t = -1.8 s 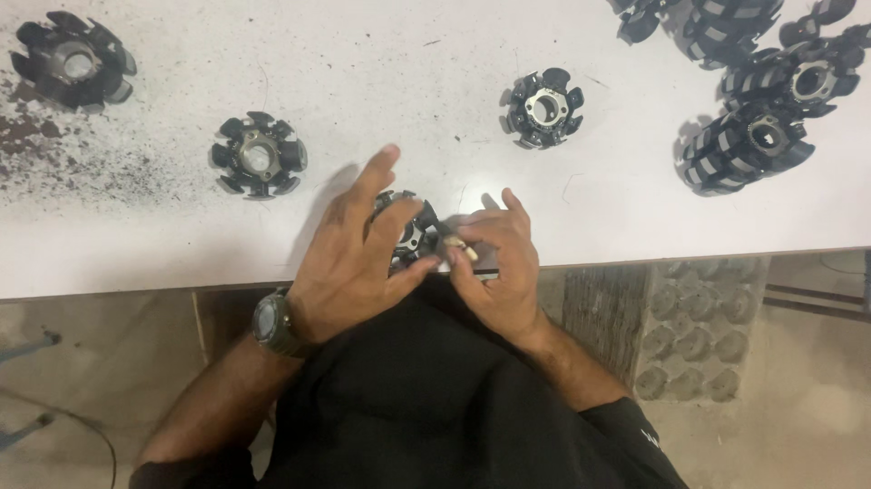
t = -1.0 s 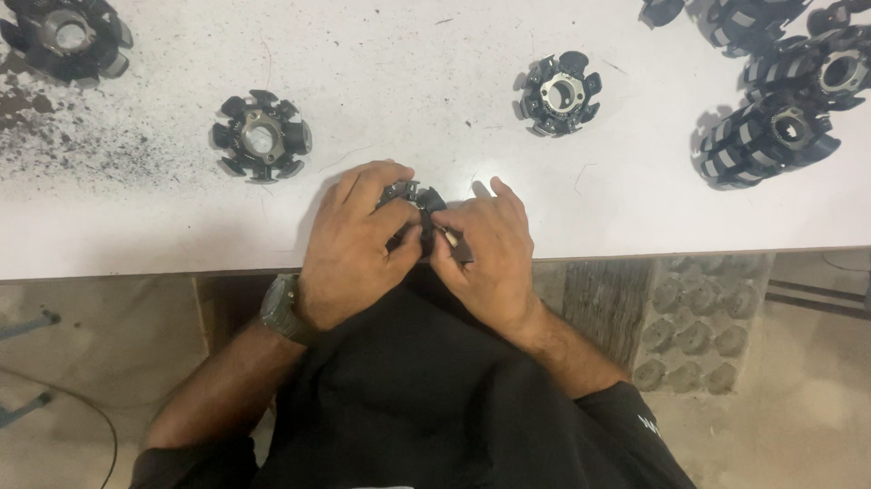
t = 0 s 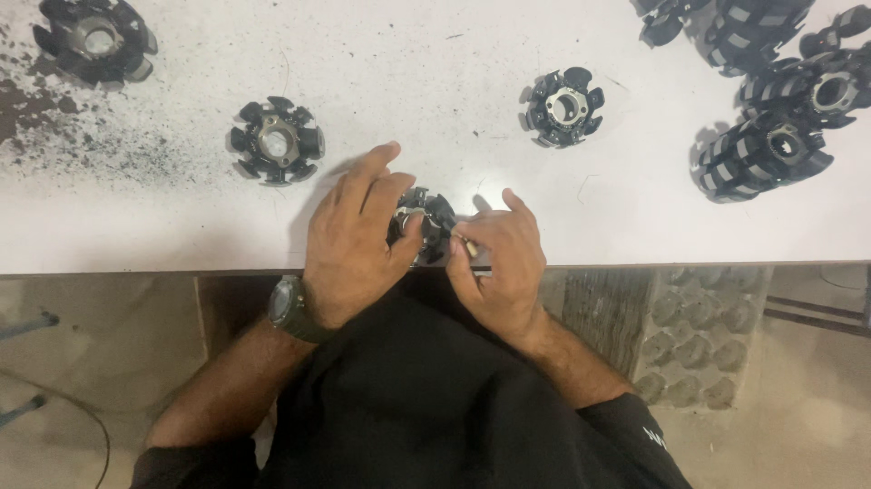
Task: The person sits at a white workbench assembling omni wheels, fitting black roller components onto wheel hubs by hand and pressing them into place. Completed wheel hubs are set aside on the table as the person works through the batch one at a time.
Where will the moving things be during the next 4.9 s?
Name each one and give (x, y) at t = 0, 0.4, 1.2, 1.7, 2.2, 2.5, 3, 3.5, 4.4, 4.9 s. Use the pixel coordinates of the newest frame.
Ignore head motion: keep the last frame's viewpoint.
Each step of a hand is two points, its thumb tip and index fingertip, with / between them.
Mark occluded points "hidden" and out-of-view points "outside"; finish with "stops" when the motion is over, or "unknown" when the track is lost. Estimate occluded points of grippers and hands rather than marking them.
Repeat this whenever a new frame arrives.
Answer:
black lobed wheel hub with metal centre: (419, 227) (414, 224) (417, 229) (420, 231) (539, 169) (555, 160) stops
black lobed wheel hub with metal centre: (275, 140) (275, 140) (275, 140) (275, 140) (307, 168) (413, 227) (414, 226) (417, 227) (418, 228) (418, 234)
small blade tool with pale handle: (465, 243) (460, 234) (443, 240) (438, 238) (561, 165) (557, 180) (454, 245) (452, 242) (461, 243) (459, 232)
left hand: (413, 219)/(406, 194) (401, 212)/(400, 196) (403, 220)/(402, 209) (402, 229)/(399, 215) (331, 199)/(314, 95) (443, 264)/(408, 173) (416, 231)/(410, 215) (421, 231)/(416, 218) (417, 220)/(411, 196) (413, 232)/(417, 209)
right hand: (454, 236)/(460, 226) (448, 229)/(453, 218) (432, 235)/(437, 225) (431, 236)/(433, 227) (554, 161)/(563, 154) (552, 183)/(568, 174) (446, 241)/(450, 227) (444, 240)/(449, 227) (451, 235)/(455, 226) (450, 224)/(453, 215)

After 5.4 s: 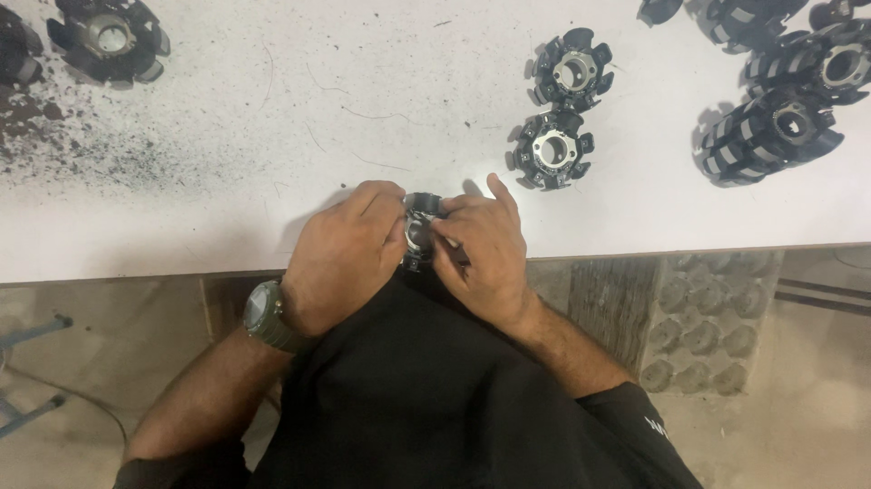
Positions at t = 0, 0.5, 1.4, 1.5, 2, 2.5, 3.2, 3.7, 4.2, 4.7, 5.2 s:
black lobed wheel hub with metal centre: (415, 232) (420, 233) (478, 96) stops
black lobed wheel hub with metal centre: (109, 38) (109, 38) (342, 176) (378, 202) (401, 220) (389, 230) (387, 229) (385, 231) (381, 232) (375, 240) (398, 234)
small blade tool with pale handle: (446, 239) (456, 233) (474, 222) (472, 225) (441, 234) (432, 243) (438, 246) (429, 243) (434, 245) (445, 237) (441, 228)
left hand: (398, 226)/(398, 206) (405, 245)/(402, 224) (376, 217)/(318, 104) (410, 238)/(339, 133) (389, 218)/(388, 191) (391, 233)/(392, 218) (397, 238)/(393, 225) (399, 237)/(393, 227) (397, 232)/(391, 227) (388, 233)/(372, 216) (386, 222)/(383, 202)
right hand: (436, 234)/(439, 226) (432, 235)/(434, 225) (471, 225)/(483, 218) (471, 232)/(482, 220) (437, 236)/(445, 223) (427, 245)/(428, 232) (427, 241)/(428, 226) (419, 243)/(418, 229) (423, 242)/(423, 228) (433, 231)/(439, 219) (428, 227)/(431, 215)

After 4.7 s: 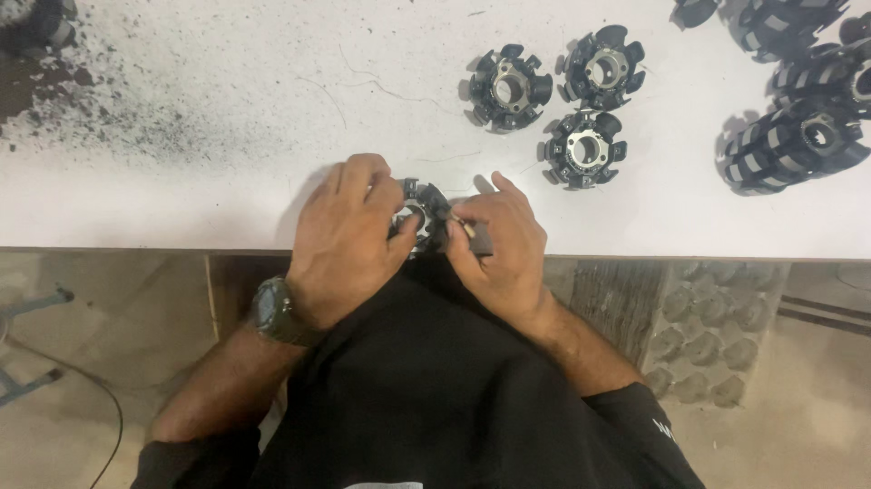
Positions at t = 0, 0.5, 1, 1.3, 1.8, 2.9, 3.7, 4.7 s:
black lobed wheel hub with metal centre: (414, 219) (417, 218) (418, 221) (423, 225) (424, 225) (425, 229) (500, 195) (580, 135)
black lobed wheel hub with metal centre: (27, 16) (27, 16) (27, 16) (27, 16) (27, 16) (27, 16) (27, 16) (421, 206)
small blade tool with pale handle: (464, 228) (460, 219) (458, 216) (450, 236) (457, 232) (450, 242) (527, 199) (487, 210)
left hand: (407, 221)/(393, 202) (405, 210)/(404, 189) (403, 222)/(405, 213) (404, 217)/(403, 202) (408, 240)/(408, 226) (402, 225)/(401, 210) (207, 65)/(148, 13) (449, 235)/(402, 167)
right hand: (452, 221)/(460, 209) (447, 217)/(452, 205) (445, 214)/(449, 200) (439, 237)/(442, 225) (442, 228)/(450, 215) (438, 237)/(445, 229) (513, 189)/(522, 182) (487, 219)/(498, 207)

